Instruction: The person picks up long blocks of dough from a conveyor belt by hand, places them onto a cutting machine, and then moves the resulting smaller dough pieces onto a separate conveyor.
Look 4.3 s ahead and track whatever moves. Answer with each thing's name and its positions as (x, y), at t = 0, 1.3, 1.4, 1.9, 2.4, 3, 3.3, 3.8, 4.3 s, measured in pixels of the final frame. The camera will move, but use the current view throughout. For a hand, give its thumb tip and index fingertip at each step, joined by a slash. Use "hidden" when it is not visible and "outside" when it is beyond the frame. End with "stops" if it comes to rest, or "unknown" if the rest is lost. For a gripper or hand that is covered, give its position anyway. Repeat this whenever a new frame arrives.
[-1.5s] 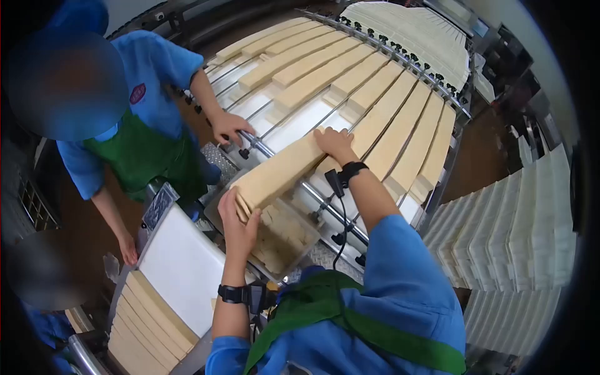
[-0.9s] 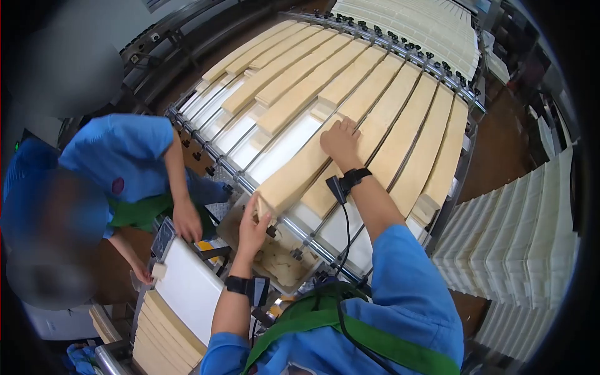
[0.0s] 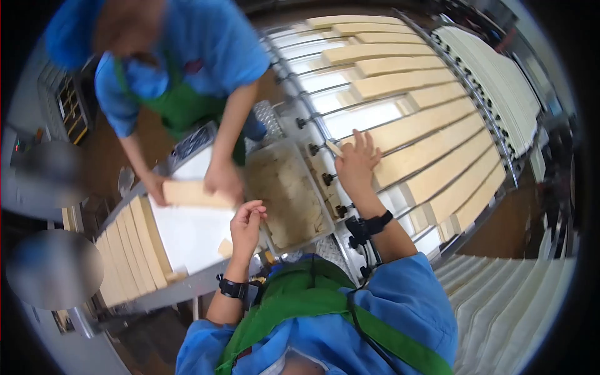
long dough block: (150, 239) (137, 248) (139, 248) (174, 211) (293, 147) (369, 114) (376, 112) (376, 109) (385, 109)
small dough scrap: hidden hidden hidden hidden hidden hidden hidden (331, 124) (293, 159)
left hand: (257, 208)/(261, 201) (177, 267)/(158, 270) (178, 267)/(159, 269) (192, 249)/(171, 242) (261, 190)/(239, 163) (326, 141)/(318, 112) (334, 136)/(329, 108) (323, 132)/(323, 112) (290, 172)/(282, 152)
right hand: (337, 157)/(345, 149) (139, 216)/(138, 199) (142, 216)/(141, 197) (195, 177)/(212, 156) (338, 113)/(369, 112) (397, 98)/(403, 107) (404, 99)/(410, 104) (365, 106)/(383, 98) (325, 129)/(336, 126)

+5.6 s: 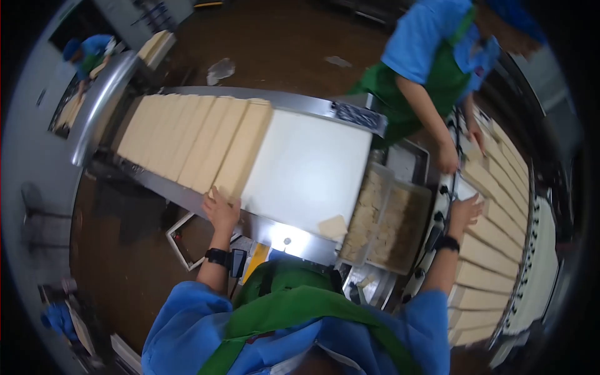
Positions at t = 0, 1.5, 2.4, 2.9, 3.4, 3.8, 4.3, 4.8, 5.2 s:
long dough block: (242, 150) (339, 183) (423, 342) (434, 343) (434, 339) (448, 342) stops
long dough block: (204, 142) (204, 142) (204, 142) (204, 142) (204, 142) (204, 142) (204, 142) (204, 142) (232, 141)
small dough scrap: hidden hidden hidden hidden (417, 343) (410, 251) hidden hidden hidden
left hand: (237, 201)/(212, 186) (298, 212)/(294, 185) (388, 351)/(391, 354) (402, 344)/(405, 349) (418, 336)/(420, 335) (403, 248)/(414, 235) (285, 208)/(288, 206) (239, 190)/(215, 180) (245, 192)/(221, 184)
right hand: (461, 200)/(477, 194) (368, 164)/(394, 168) (450, 335)/(446, 336) (454, 337)/(457, 338) (455, 329)/(459, 336) (454, 289)/(455, 292) (387, 219)/(388, 220) (306, 161)/(315, 145) (246, 119)/(257, 103)

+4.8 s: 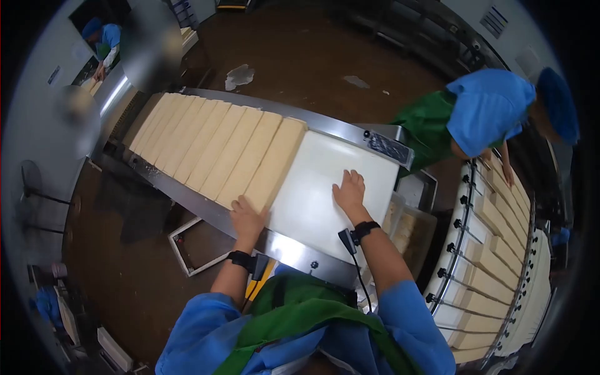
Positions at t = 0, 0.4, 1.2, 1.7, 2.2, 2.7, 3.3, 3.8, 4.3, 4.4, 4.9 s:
long dough block: (277, 164) (274, 166) (371, 220) (432, 329) (431, 341) (455, 342) stops
long dough block: (234, 152) (234, 152) (234, 152) (234, 152) (234, 152) (234, 152) (234, 152) (234, 152) (234, 152) (234, 152) (281, 171)
small dough scrap: hidden hidden hidden hidden hidden (427, 340) (426, 263) hidden hidden hidden hidden
left hand: (265, 210)/(241, 197) (271, 212)/(247, 200) (334, 243)/(328, 215) (413, 335)/(440, 321) (420, 347)/(435, 340) (425, 338)/(439, 338) (420, 274)/(427, 245) (303, 217)/(295, 206) (265, 209)/(239, 193) (264, 207)/(238, 190) (271, 214)/(251, 194)
right hand: (335, 186)/(346, 171) (279, 136)/(291, 121) (400, 203)/(423, 207) (457, 334)/(454, 343) (455, 340)/(454, 341) (435, 340)/(441, 335) (430, 322)/(443, 313) (394, 254)/(394, 255) (310, 169)/(323, 152) (294, 153)/(309, 135) (296, 144)/(323, 128)

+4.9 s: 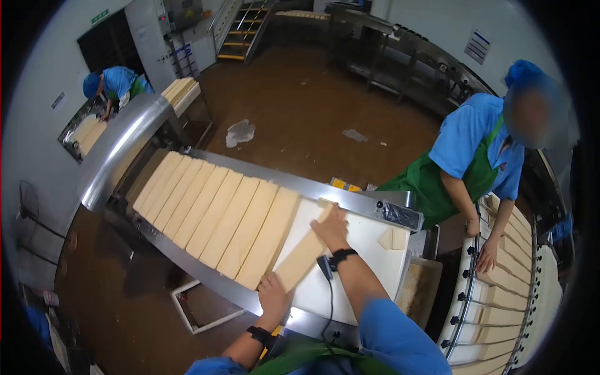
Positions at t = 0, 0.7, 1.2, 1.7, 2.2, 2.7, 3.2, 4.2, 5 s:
long dough block: (302, 251) (430, 314) (455, 355) (475, 355) stops
left hand: (293, 291)/(272, 274) (389, 325)/(400, 301) (445, 368)/(461, 353) (451, 356)/(466, 346) (398, 339)/(406, 334) (394, 341)/(396, 340) (392, 341)/(393, 339) (375, 332)/(375, 328) (290, 289)/(266, 276)
right hand: (314, 223)/(339, 205) (455, 308)/(469, 313) (475, 350)/(476, 354) (457, 357)/(462, 351) (454, 358)/(458, 353) (450, 358)/(457, 353) (453, 354)/(455, 350) (427, 343)/(432, 338) (342, 283)/(347, 267)

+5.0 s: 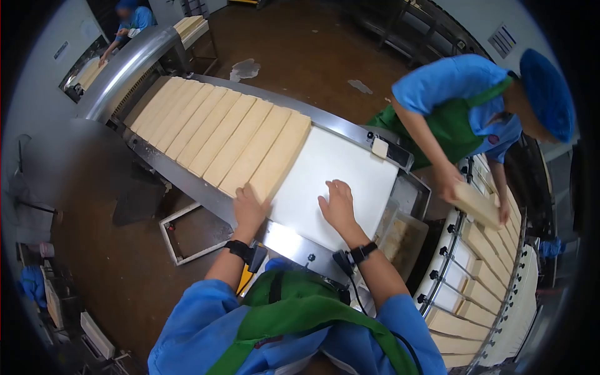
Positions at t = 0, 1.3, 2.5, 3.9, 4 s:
long dough block: (279, 159) (394, 226) (462, 309) stops
left hand: (268, 201)/(246, 184) (345, 239)/(348, 210) (441, 299)/(453, 288) (359, 290)/(362, 292) (365, 289)/(367, 291)
right hand: (321, 199)/(328, 183) (410, 218)/(427, 226) (454, 300)/(463, 298) (434, 295)/(440, 292) (436, 296)/(441, 293)

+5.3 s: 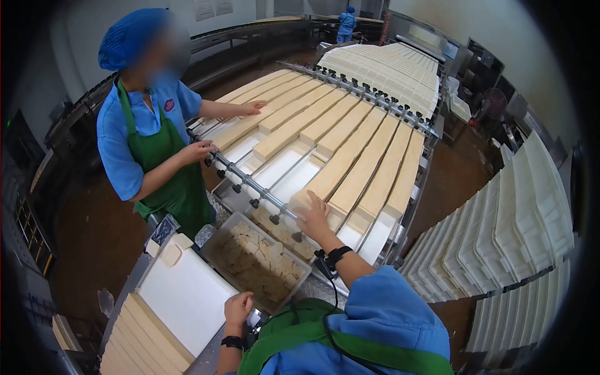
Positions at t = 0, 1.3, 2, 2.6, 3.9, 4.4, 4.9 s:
long dough block: (145, 339) (145, 339) (145, 339) (150, 334) (234, 210) (267, 168) (284, 158)
left hand: (249, 298)/(251, 295) (248, 298)/(250, 294) (182, 360)/(176, 368) (188, 349)/(170, 358) (222, 250)/(201, 232) (239, 197)/(228, 181) (257, 185)/(249, 174)
right hand: (300, 220)/(295, 211) (301, 215)/(298, 211) (203, 319)/(197, 317) (146, 319)/(137, 303) (254, 172)/(276, 162) (291, 143)/(298, 145) (292, 143)/(303, 136)

